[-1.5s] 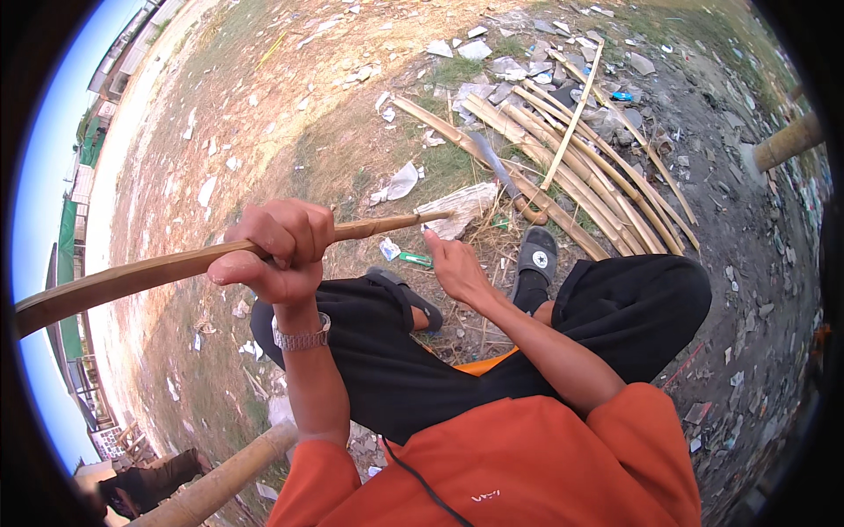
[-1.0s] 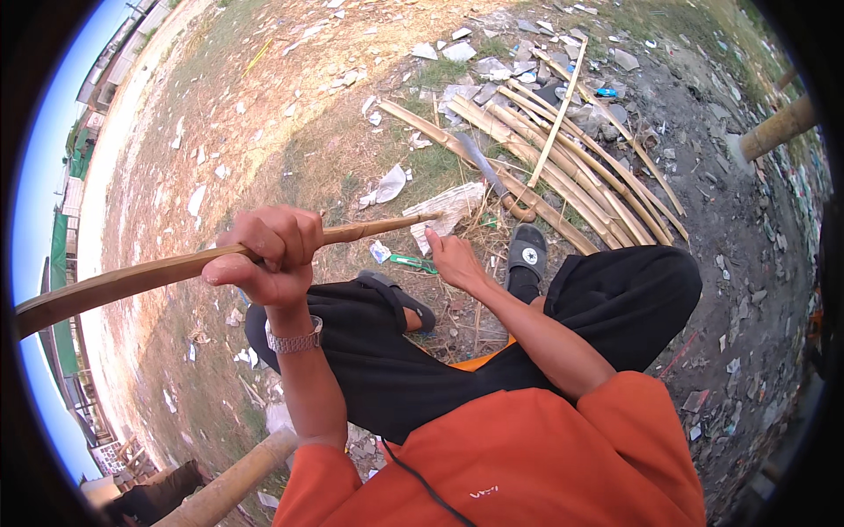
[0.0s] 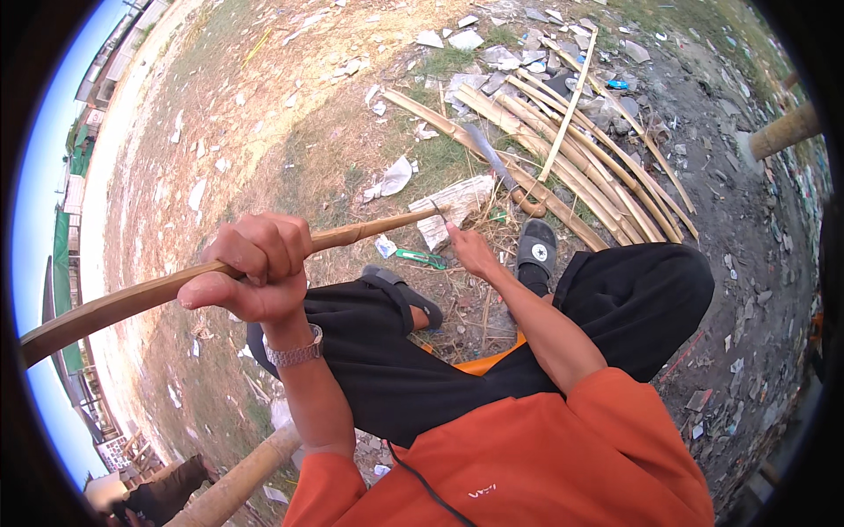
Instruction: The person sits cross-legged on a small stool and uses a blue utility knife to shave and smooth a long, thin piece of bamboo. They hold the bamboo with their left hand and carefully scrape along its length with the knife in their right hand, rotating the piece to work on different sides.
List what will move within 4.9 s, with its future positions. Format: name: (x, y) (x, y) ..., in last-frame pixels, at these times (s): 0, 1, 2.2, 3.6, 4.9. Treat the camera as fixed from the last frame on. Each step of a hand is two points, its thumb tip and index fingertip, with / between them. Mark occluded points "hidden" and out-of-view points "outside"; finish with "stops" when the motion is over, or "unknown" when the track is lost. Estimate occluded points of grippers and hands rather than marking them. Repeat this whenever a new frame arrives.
long bamboo strip: (318, 241) (304, 234) (302, 234) (292, 212) (304, 222)
blue utility knife: (447, 223) (462, 221) (442, 220) (466, 190) (400, 238)
left hand: (179, 312)/(255, 275) (160, 291)/(233, 268) (157, 297)/(228, 272) (189, 205)/(246, 230) (184, 246)/(255, 258)
right hand: (451, 223)/(460, 249) (460, 223)/(464, 242) (447, 217)/(451, 238) (459, 191)/(472, 205) (404, 247)/(415, 258)

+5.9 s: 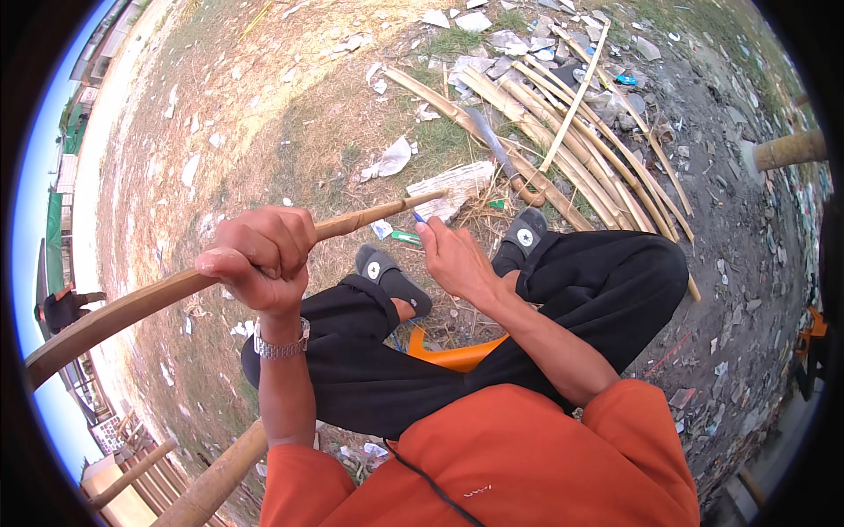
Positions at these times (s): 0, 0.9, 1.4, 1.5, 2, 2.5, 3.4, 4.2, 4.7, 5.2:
long bamboo strip: (322, 231) (315, 236) (323, 229) (329, 241) (347, 249) (365, 259) (360, 251) (327, 236) stops
blue utility knife: (419, 219) (386, 231) (414, 216) (394, 236) (463, 236) (402, 256) (417, 238) (421, 221) (417, 221) (421, 230)
left hand: (193, 274)/(264, 272) (189, 280)/(253, 279) (185, 268)/(254, 266) (187, 301)/(261, 283) (207, 348)/(275, 305) (261, 408)/(298, 327) (277, 370)/(292, 319) (225, 281)/(254, 280) (241, 288)/(255, 286) (242, 285)/(255, 280)
right hand: (423, 227)/(433, 238) (396, 244)/(412, 256) (419, 225)/(429, 245) (402, 245)/(416, 261) (455, 235)/(468, 247) (408, 270)/(422, 283) (424, 246)/(435, 256) (425, 231)/(436, 253) (425, 228)/(437, 241) (428, 233)/(435, 253)

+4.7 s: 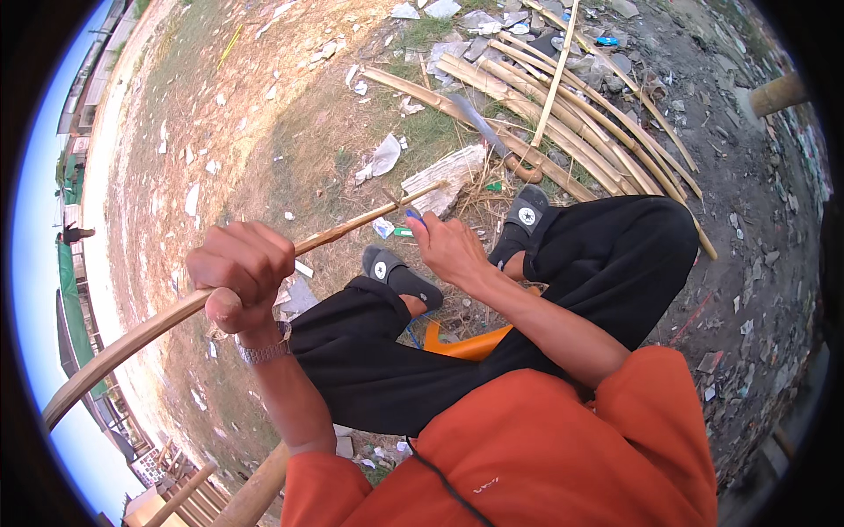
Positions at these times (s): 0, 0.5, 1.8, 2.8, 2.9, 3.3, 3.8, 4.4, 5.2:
long bamboo strip: (302, 246) (304, 244) (302, 236) (304, 233) (305, 233) (304, 234) (298, 239) (297, 229) (304, 233)
blue utility knife: (411, 213) (415, 221) (414, 205) (424, 203) (425, 200) (451, 199) (429, 200) (430, 205) (447, 198)
left hand: (218, 304)/(242, 299) (217, 301)/(242, 294) (195, 329)/(236, 299) (195, 304)/(237, 290) (201, 303)/(238, 287) (196, 304)/(238, 287) (177, 307)/(230, 286) (154, 305)/(228, 281) (155, 311)/(228, 280)
right hand: (419, 219)/(435, 231) (422, 224)/(433, 243) (418, 215)/(431, 232) (426, 209)/(438, 224) (429, 203)/(441, 222) (454, 200)/(460, 223) (432, 203)/(442, 223) (440, 203)/(447, 224) (449, 197)/(455, 217)

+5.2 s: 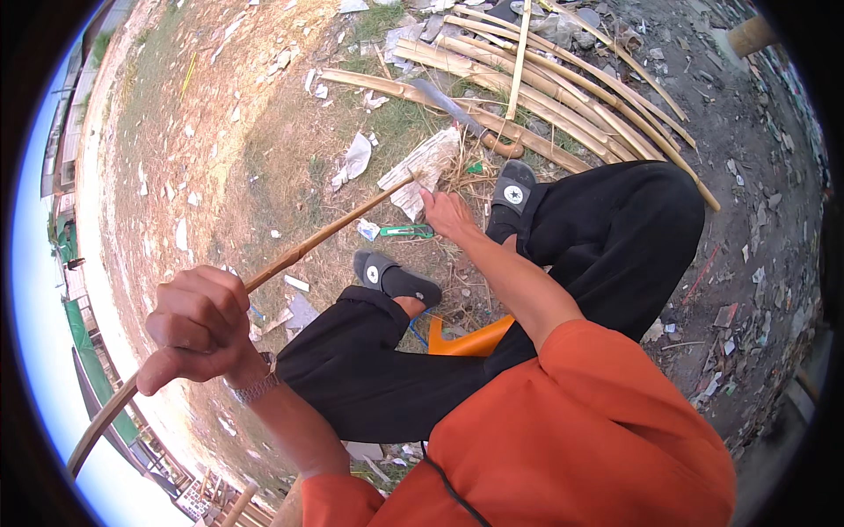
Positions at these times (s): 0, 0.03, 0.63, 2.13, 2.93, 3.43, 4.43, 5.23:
long bamboo strip: (255, 282) (254, 282) hidden (243, 288) (216, 281) (150, 274) (168, 304) (245, 318)
blue utility knife: (423, 190) (423, 189) (412, 198) (442, 192) (414, 168) (395, 201) (333, 235) (400, 212)
right hand: (424, 189)/(435, 207) (425, 190)/(436, 207) (416, 198)/(428, 214) (441, 194)/(453, 207) (415, 165)/(431, 180) (397, 210)/(422, 219) (337, 249)/(361, 263) (400, 215)/(422, 221)

